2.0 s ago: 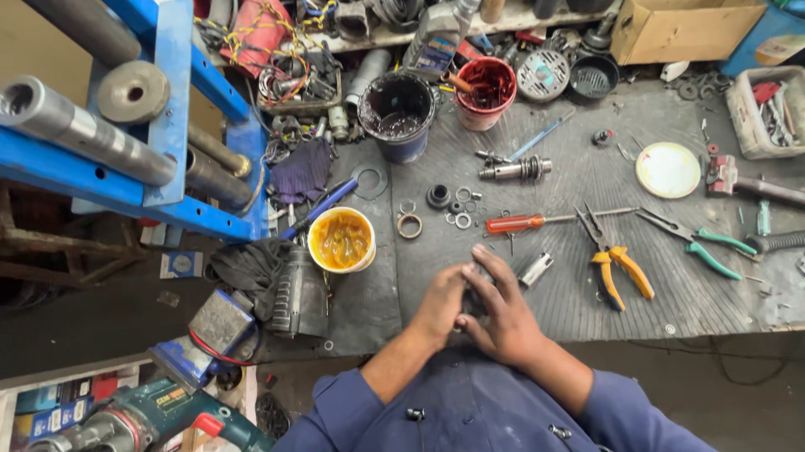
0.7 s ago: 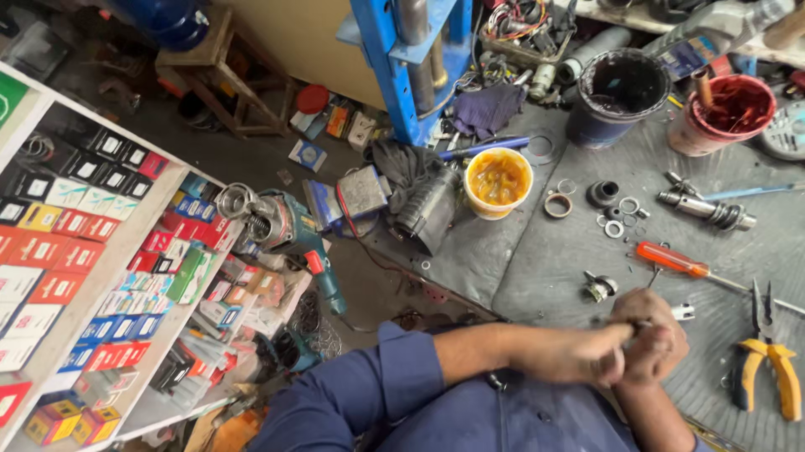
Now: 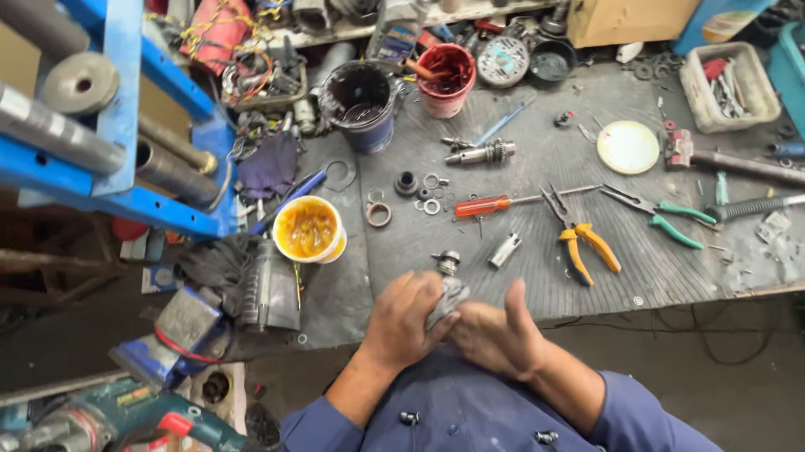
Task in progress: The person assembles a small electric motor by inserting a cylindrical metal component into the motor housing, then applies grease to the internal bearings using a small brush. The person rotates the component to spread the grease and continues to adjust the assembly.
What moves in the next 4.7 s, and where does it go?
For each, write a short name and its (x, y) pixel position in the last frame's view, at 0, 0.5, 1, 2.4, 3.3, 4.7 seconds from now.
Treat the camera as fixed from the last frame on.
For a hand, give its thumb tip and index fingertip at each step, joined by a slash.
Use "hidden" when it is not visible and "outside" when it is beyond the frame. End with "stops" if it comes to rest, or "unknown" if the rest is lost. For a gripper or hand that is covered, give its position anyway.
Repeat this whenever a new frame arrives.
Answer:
grey cloth rag: (447, 299) (418, 284) (393, 270) stops
silver hollow metal cylinder: (506, 251) (505, 254) (504, 256) (503, 294) (501, 302) (422, 289)
left hand: (465, 311)/(448, 282) (433, 245)/(426, 214) (450, 168)/(449, 165) (475, 292)/(475, 294) (482, 320)/(478, 297) (412, 310)/(413, 299)
right hand: (525, 285)/(425, 316) (510, 277)/(490, 255) (507, 267)/(497, 242) (506, 313)/(520, 297) (515, 311)/(531, 267) (496, 265)/(510, 226)

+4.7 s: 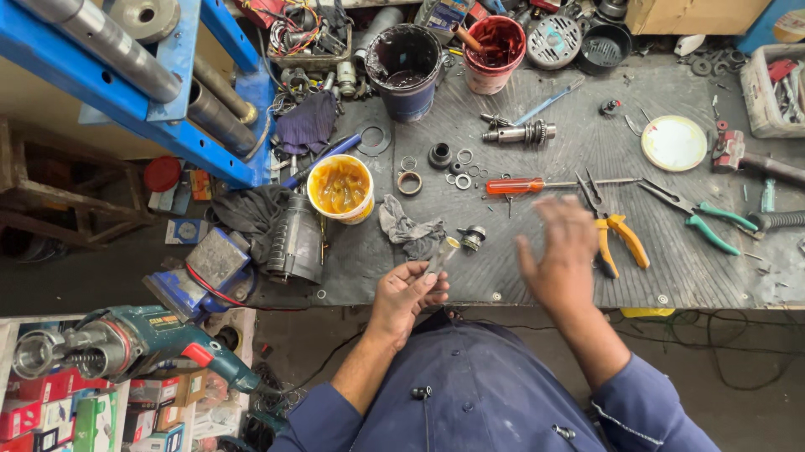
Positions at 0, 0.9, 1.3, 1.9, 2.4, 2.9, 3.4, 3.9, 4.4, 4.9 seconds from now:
grey cloth rag: (409, 229) (432, 277) (515, 189) (528, 196) stops
silver hollow metal cylinder: (441, 256) (431, 300) (409, 250) (424, 246) (430, 274) (346, 322) (214, 421) (70, 444) (93, 403) (70, 416)
small gear shaft with bearing: (473, 237) (473, 237) (473, 237) (475, 237) (473, 238) (467, 243) (289, 317) (146, 346) (152, 337) (118, 358)
left hand: (428, 276)/(431, 267) (426, 308)/(423, 299) (402, 271)/(393, 258) (423, 266)/(414, 247) (425, 291)/(432, 274) (353, 348)/(342, 292) (223, 448)/(215, 387) outside/(39, 411) (121, 416)/(70, 363) (85, 433)/(53, 382)
right hand: (519, 241)/(538, 203) (439, 286)/(435, 268) (541, 240)/(522, 211) (472, 237)/(485, 220) (471, 244)/(479, 230) (476, 245)/(477, 232) (305, 317)/(307, 301) (174, 350)/(179, 330) (177, 338)/(178, 321) (148, 366)/(150, 353)

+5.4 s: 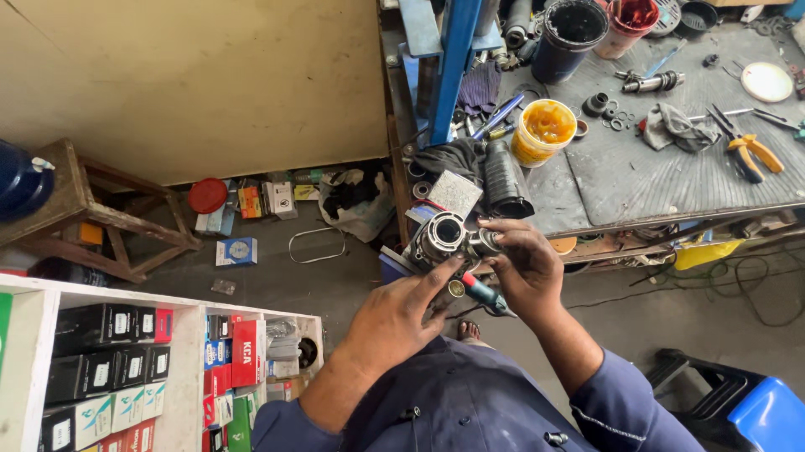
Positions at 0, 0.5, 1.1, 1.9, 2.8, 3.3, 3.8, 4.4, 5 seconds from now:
silver hollow metal cylinder: (449, 294) (448, 298) (449, 295) (393, 252) (397, 246) (416, 267) (440, 293) (452, 285) (454, 287)
left hand: (447, 318)/(456, 256) (451, 325)/(453, 251) (454, 323)/(450, 258) (412, 270)/(361, 216) (414, 261)/(358, 214) (435, 275)/(387, 231) (452, 294)/(439, 282) (460, 286)/(454, 275) (460, 285)/(457, 271)
right hand: (490, 255)/(500, 240) (487, 253)/(492, 237) (485, 258)/(481, 241) (481, 269)/(489, 245) (483, 268)/(477, 249) (486, 267)/(479, 248) (486, 278)/(484, 254) (474, 255)/(482, 231) (486, 256)/(488, 235)

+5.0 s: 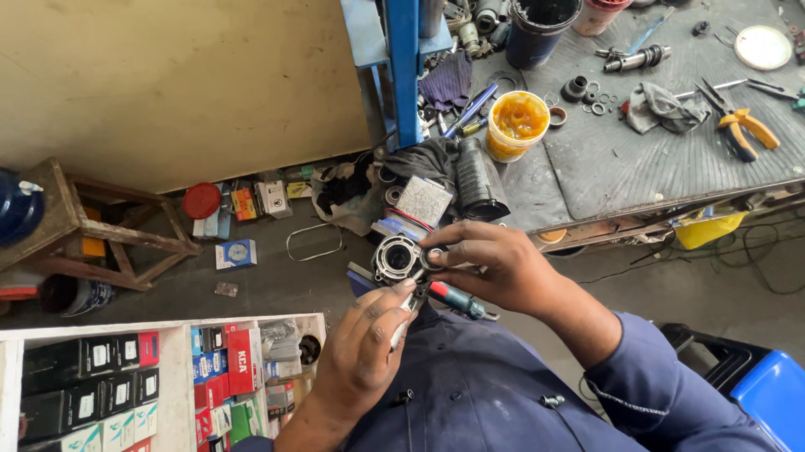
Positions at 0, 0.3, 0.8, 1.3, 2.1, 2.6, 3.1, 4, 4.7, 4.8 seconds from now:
silver hollow metal cylinder: (402, 320) (401, 321) (404, 320) (397, 315) (367, 310) (347, 320) (346, 316) (360, 321) (392, 322) (390, 321)
small gear shaft with bearing: (434, 257) (436, 262) (434, 262) (431, 267) (432, 268) (446, 257) (447, 271) (442, 270) (446, 263) (448, 263)
left hand: (412, 314)/(400, 307) (408, 313)/(398, 308) (405, 314)/(400, 308) (410, 313)/(392, 301) (388, 316)/(354, 293) (369, 331)/(328, 295) (367, 327)/(328, 290) (382, 331)/(344, 301) (412, 335)/(395, 294) (410, 332)/(391, 292)
right hand: (441, 280)/(441, 259) (436, 286)/(437, 266) (440, 289)/(436, 270) (433, 293)/(438, 271) (445, 280)/(435, 266) (455, 276)/(452, 254) (452, 284)/(451, 272) (447, 262)/(448, 265) (453, 267)/(449, 259) (453, 268)/(450, 260)

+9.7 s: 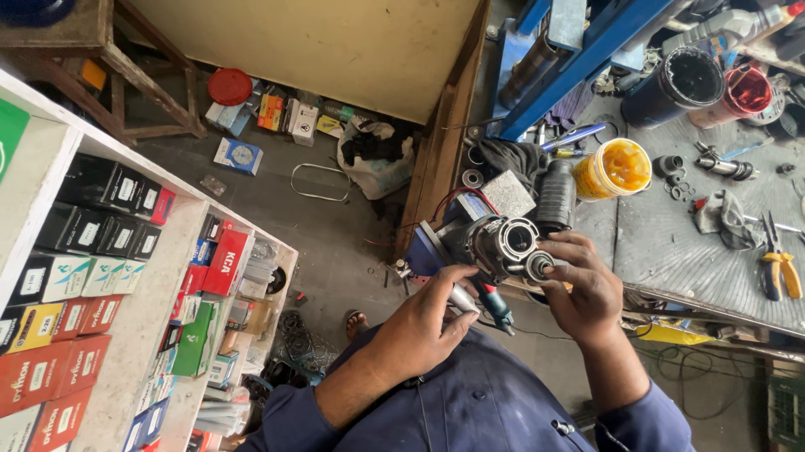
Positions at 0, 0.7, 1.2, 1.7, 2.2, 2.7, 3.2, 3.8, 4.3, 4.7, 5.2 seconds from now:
silver hollow metal cylinder: (462, 298) (459, 299) (459, 298) (461, 297) (462, 299) (472, 301) (487, 296) (499, 304) (452, 282) (411, 263) (422, 254)
small gear shaft with bearing: (540, 266) (542, 268) (542, 269) (540, 267) (541, 265) (544, 261) (548, 256) (544, 263) (535, 263) (546, 268) (541, 283)
left hand: (474, 320)/(473, 271) (471, 320)/(471, 270) (472, 319)/(471, 270) (472, 318)/(471, 269) (475, 319)/(474, 270) (484, 319)/(483, 269) (505, 317)/(532, 269) (509, 315)/(507, 259) (467, 296)/(440, 249) (426, 278)/(397, 230) (429, 278)/(427, 228)
right hand: (538, 273)/(554, 268) (547, 275)/(554, 267) (545, 273)/(549, 271) (542, 272)/(547, 267) (531, 286)/(546, 263) (538, 276)/(551, 261) (537, 274)/(557, 265) (539, 286)/(557, 264) (535, 280)/(545, 259) (538, 283)/(555, 268) (528, 294)/(549, 287)

